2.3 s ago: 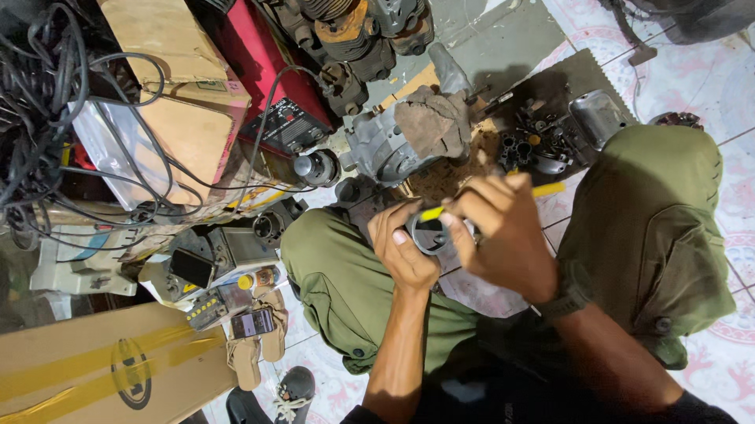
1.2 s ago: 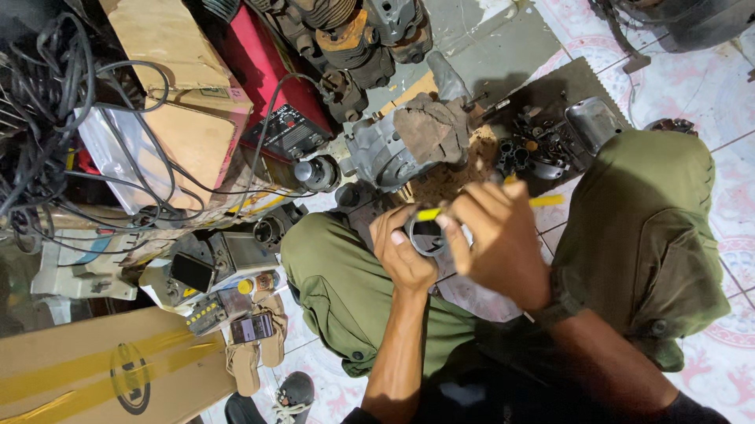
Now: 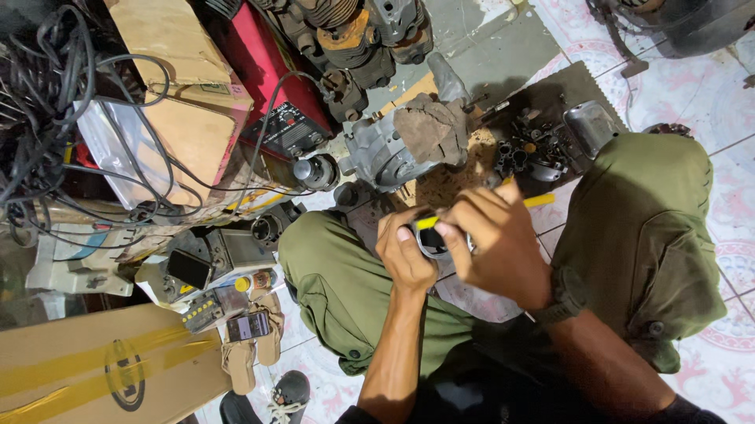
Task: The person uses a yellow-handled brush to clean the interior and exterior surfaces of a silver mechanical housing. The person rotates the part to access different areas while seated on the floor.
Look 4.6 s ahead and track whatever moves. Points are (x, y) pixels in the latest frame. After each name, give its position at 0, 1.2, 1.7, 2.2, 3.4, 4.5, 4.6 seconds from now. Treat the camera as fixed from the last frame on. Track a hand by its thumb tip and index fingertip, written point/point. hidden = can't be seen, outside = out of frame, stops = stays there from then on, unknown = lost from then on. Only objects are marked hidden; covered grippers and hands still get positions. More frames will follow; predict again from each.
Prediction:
right hand: (440, 225)/(444, 233) (444, 224)/(452, 227) (448, 219)/(459, 225) (449, 218)/(455, 220) (435, 234)/(446, 238) (436, 233)/(446, 239) (444, 223)/(456, 228)

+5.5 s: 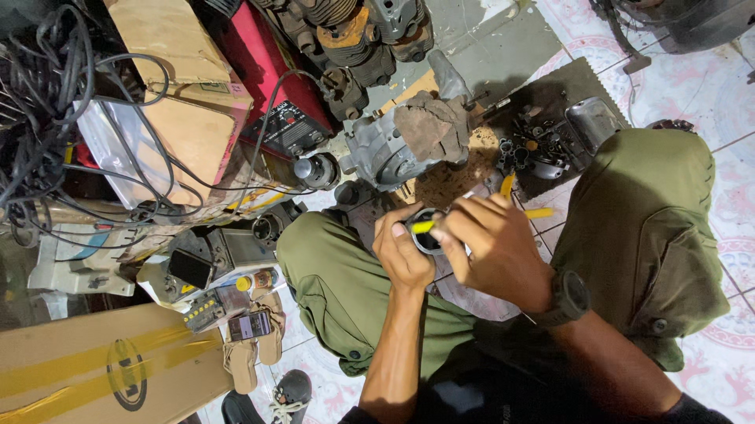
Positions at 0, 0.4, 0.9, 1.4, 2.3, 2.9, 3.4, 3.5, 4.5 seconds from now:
silver metal housing: (426, 236) (429, 235) (428, 236) (427, 236) (434, 237) (438, 243) (438, 237) (437, 238) (420, 203)
yellow-handled brush: (481, 220) (488, 214) (485, 216) (483, 218) (490, 215) (501, 221) (505, 225) (522, 203) (464, 160)
left hand: (393, 233)/(421, 215) (393, 232)/(416, 218) (394, 233)/(419, 218) (393, 233)/(422, 215) (400, 231)/(421, 214) (400, 228)/(426, 220) (400, 218)/(429, 212) (398, 218)/(426, 213) (462, 242)/(374, 175)
right hand: (436, 233)/(445, 237) (445, 224)/(451, 227) (440, 227)/(447, 232) (438, 230)/(449, 238) (448, 225)/(458, 237) (459, 236)/(463, 249) (459, 241)/(458, 249) (479, 214)/(481, 217) (431, 163)/(466, 189)

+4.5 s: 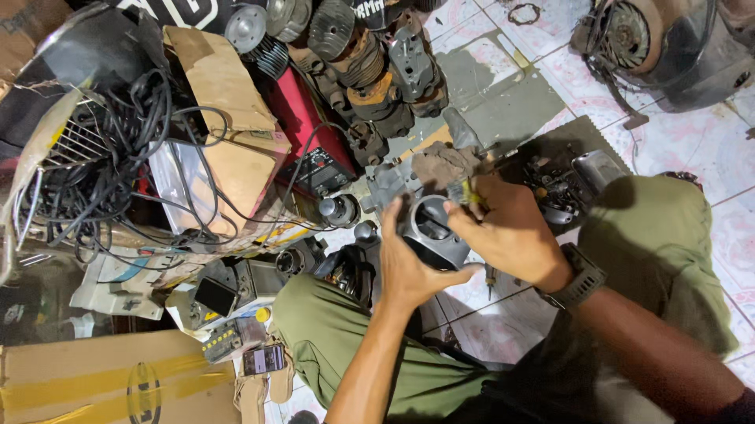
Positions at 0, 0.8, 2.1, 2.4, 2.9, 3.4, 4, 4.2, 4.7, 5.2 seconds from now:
silver metal housing: (434, 234) (446, 233) (449, 242) (446, 243) (449, 244) (448, 239) (448, 243) (447, 246) (443, 247) (440, 245)
yellow-handled brush: (472, 197) (498, 172) (488, 179) (488, 177) (492, 174) (501, 163) (501, 165) (494, 176) (487, 186) (490, 182)
left hand: (472, 272)/(394, 209) (470, 272)/(428, 207) (471, 272)/(433, 207) (468, 273)/(429, 208) (469, 276)/(432, 211) (467, 278)/(433, 209) (468, 280)/(432, 214) (467, 279)/(434, 211) (468, 277)/(431, 211) (463, 278)/(427, 210)
right hand: (444, 198)/(475, 221) (472, 191)/(476, 182) (458, 212)/(475, 212) (454, 208)/(476, 214) (456, 210)/(478, 217) (463, 194)/(483, 199) (465, 197)/(482, 202) (460, 214)/(479, 222) (452, 222)/(469, 225) (455, 220)/(471, 228)

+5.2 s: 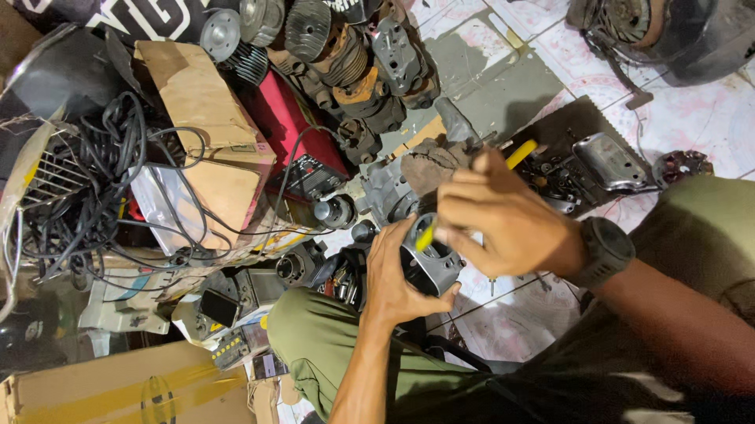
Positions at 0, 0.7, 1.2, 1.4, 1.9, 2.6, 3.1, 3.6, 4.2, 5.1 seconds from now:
silver metal housing: (429, 258) (411, 248) (400, 245) (398, 245) (401, 244) (396, 246) (396, 245) (397, 246) (400, 247) (418, 261)
yellow-handled brush: (474, 197) (472, 205) (477, 195) (467, 211) (479, 196) (475, 205) (473, 206) (480, 192) (481, 191) (475, 186)
left hand: (455, 291)/(414, 223) (442, 280)/(393, 217) (431, 271)/(372, 219) (431, 269)/(371, 218) (434, 270)/(373, 220) (432, 266)/(370, 222) (433, 267)/(371, 221) (433, 269)/(371, 220) (435, 272)/(376, 221) (404, 275)/(397, 217)
right hand: (438, 240)/(457, 246) (438, 246)/(458, 247) (446, 232)/(465, 237) (435, 251)/(450, 252) (441, 236)/(468, 242) (440, 247)/(458, 250) (437, 244)/(462, 245) (448, 228)/(479, 235) (452, 227)/(477, 234) (441, 212)/(459, 210)

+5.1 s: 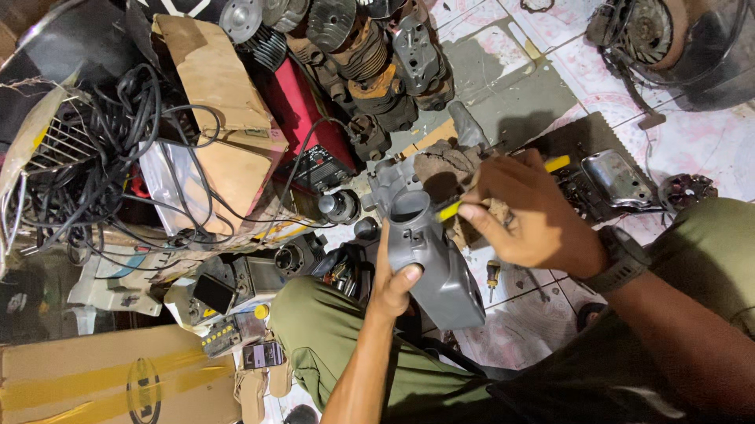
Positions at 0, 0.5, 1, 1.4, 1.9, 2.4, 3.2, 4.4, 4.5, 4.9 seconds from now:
silver metal housing: (431, 261) (431, 272) (429, 274) (424, 279) (422, 283) (421, 283) (421, 274) stops
yellow-handled brush: (499, 190) (494, 190) (484, 200) (494, 188) (486, 197) (482, 202) (493, 188) (496, 185) (489, 196) (478, 209)
left hand: (416, 273)/(410, 215) (411, 268)/(418, 227) (415, 264)/(416, 215) (393, 267)/(421, 244) (387, 265)/(419, 255) (384, 266)/(415, 258) (381, 260)/(406, 250) (372, 243)/(411, 231) (383, 239)/(421, 228) (374, 232)/(419, 220)
right hand: (462, 213)/(480, 213) (456, 211)/(474, 214) (455, 225)/(462, 227) (463, 211)/(476, 210) (452, 222)/(463, 225) (448, 227)/(464, 230) (460, 213)/(473, 216) (464, 210)/(472, 211) (454, 223)/(465, 225) (443, 236)/(458, 240)

